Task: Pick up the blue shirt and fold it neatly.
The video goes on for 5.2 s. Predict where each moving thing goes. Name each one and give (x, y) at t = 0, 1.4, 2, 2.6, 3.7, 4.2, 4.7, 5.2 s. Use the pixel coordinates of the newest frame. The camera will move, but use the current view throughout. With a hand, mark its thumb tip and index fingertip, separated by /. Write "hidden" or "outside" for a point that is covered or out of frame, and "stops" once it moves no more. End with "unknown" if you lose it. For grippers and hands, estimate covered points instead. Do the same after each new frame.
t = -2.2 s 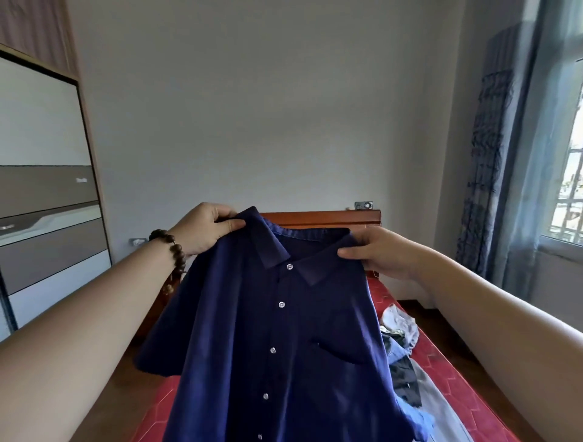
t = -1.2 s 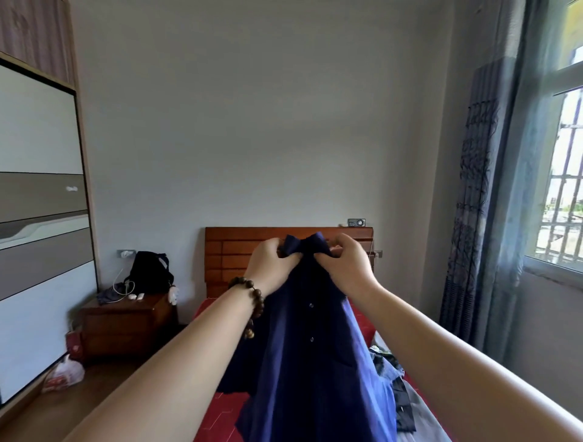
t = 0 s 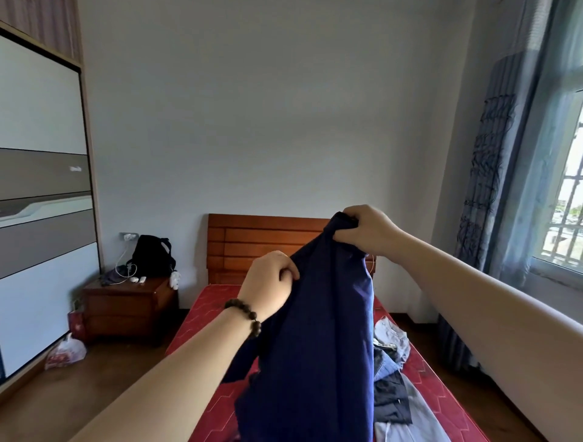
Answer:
blue short-sleeved shirt: (314, 355) (313, 366) (332, 392) outside outside outside outside outside
left hand: (282, 270)/(298, 280) (285, 291)/(286, 291) (311, 382)/(311, 371) (310, 376)/(295, 383) outside outside outside outside
right hand: (337, 234)/(344, 234) (368, 246)/(364, 243) (354, 265)/(350, 262) (430, 273)/(428, 271) outside (491, 435)/(493, 427) (431, 422)/(428, 417) (383, 411)/(382, 406)

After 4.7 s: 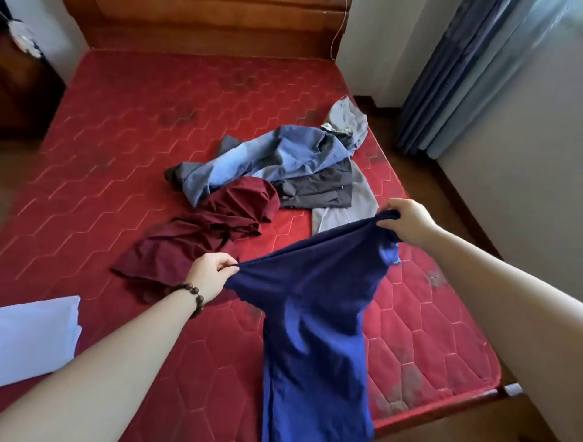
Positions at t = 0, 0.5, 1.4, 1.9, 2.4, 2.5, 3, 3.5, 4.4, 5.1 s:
blue short-sleeved shirt: (315, 351) (307, 292) (307, 288) (305, 296) (302, 318) (301, 319) (305, 322) (307, 330) stops
left hand: (235, 271)/(237, 273) (233, 239)/(236, 242) (293, 251)/(287, 236) (289, 249)/(281, 232) (281, 315)/(272, 299) (274, 319)/(265, 300) (278, 390)/(270, 365) (276, 420)/(270, 432) (274, 441)/outside (296, 373)/(294, 351)
right hand: (380, 225)/(377, 219) (323, 203)/(323, 198) (302, 241)/(303, 227) (307, 235)/(305, 225) (299, 306)/(298, 289) (304, 305)/(303, 289) (300, 376)/(299, 354) outside (359, 414)/(373, 429) (333, 367)/(333, 356)

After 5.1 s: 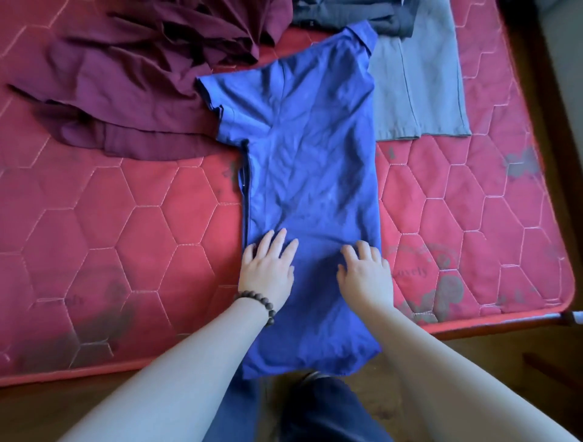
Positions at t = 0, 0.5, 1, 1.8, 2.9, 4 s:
blue short-sleeved shirt: (312, 210) (314, 201) (319, 179) (307, 164) (314, 181) (315, 181)
left hand: (291, 265)/(292, 237) (296, 183)/(282, 156) (304, 119)/(285, 92) (247, 134)/(206, 117) (270, 167)/(278, 146) (291, 162)/(291, 133)
right hand: (345, 263)/(347, 251) (342, 184)/(342, 167) (339, 109)/(343, 84) (238, 84)/(221, 63) (301, 101)/(308, 97) (318, 169)/(314, 141)

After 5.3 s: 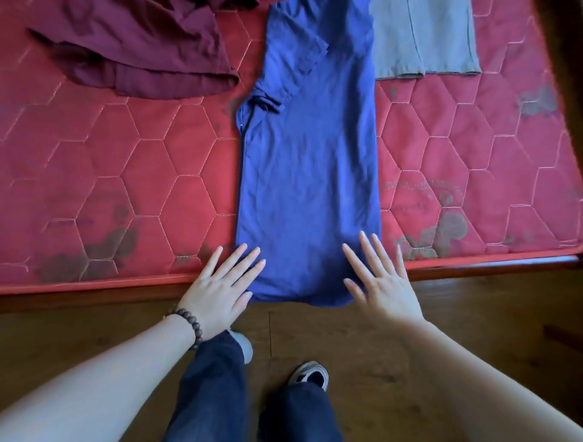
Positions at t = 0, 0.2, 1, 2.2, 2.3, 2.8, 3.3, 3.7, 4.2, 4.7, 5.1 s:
blue short-sleeved shirt: (310, 150) (311, 156) (306, 130) (317, 45) (315, 49) (314, 75) (310, 65) (313, 70) (351, 165) (359, 176) (404, 135)
left hand: (250, 291)/(259, 260) (227, 303)/(256, 263) (240, 221)/(251, 225) outside outside (306, 44)/(303, 28) (357, 135)/(358, 92) (347, 143)/(357, 119) (422, 209)/(428, 176) (377, 133)/(384, 117) (405, 74)/(405, 67)
right hand: (346, 278)/(348, 244) (389, 293)/(375, 250) (387, 230)/(362, 220) outside outside (322, 29)/(325, 5) (357, 62)/(363, 34) (367, 117)/(377, 131) (440, 204)/(443, 208) (416, 192)/(432, 193) (483, 140)/(498, 145)

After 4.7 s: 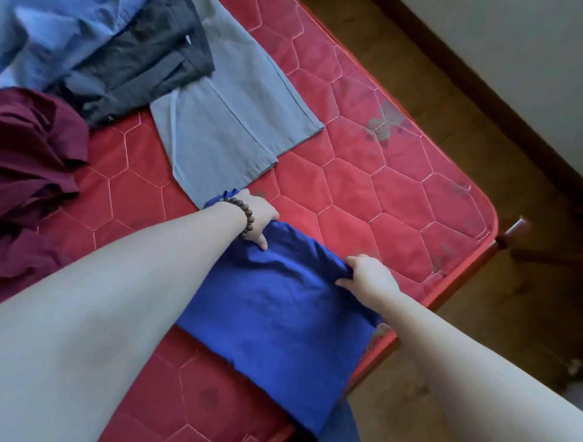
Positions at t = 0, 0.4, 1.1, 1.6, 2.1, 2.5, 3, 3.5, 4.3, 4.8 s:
blue short-sleeved shirt: (278, 301) (290, 258) (307, 218) (273, 283) (255, 310) (265, 296) (215, 282) (216, 282) (216, 281) (223, 287)
left hand: (270, 245)/(267, 224) (257, 197)/(252, 190) (237, 251)/(248, 247) (170, 305)/(189, 301) (157, 298)/(137, 306) (168, 273)/(158, 278) (107, 272)/(75, 263) (199, 295)/(169, 274) (209, 357)/(187, 350) (215, 373)/(218, 376)
right hand: (337, 278)/(351, 275) (360, 222)/(374, 224) (362, 274)/(351, 265) (306, 392)/(298, 364) (234, 282)/(241, 244) (234, 230)/(244, 208) (204, 212)/(194, 180) (198, 279)/(183, 249) (283, 275)/(279, 250) (300, 290)/(317, 282)

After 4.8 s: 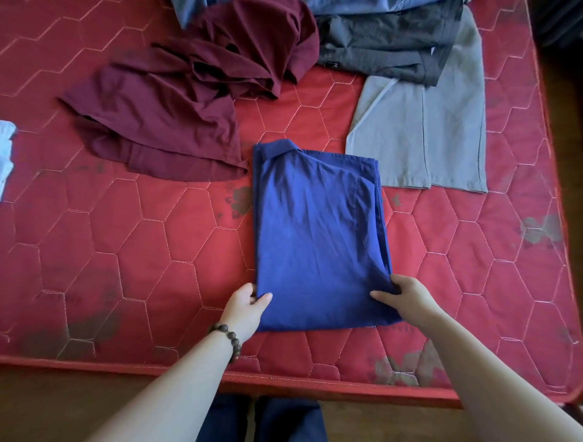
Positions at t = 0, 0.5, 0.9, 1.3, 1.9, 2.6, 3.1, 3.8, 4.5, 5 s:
blue short-sleeved shirt: (321, 242) (314, 254) (317, 249) (315, 250) (316, 246) (312, 213) (316, 218) (315, 221) (300, 239) (76, 197)
left hand: (270, 294)/(268, 297) (259, 301)/(248, 311) (294, 310)/(298, 279) (246, 284)/(271, 265) (252, 263)/(280, 262) (258, 188)/(260, 204) (295, 202)/(299, 187) (285, 198)/(284, 172) (258, 221)/(250, 196) (11, 184)/(1, 151)
right hand: (372, 294)/(392, 299) (360, 309)/(382, 316) (313, 308)/(315, 278) (365, 296)/(352, 270) (383, 273)/(355, 262) (360, 213)/(359, 231) (310, 214)/(314, 190) (339, 220)/(347, 198) (334, 235)/(338, 214) (125, 186)/(125, 162)

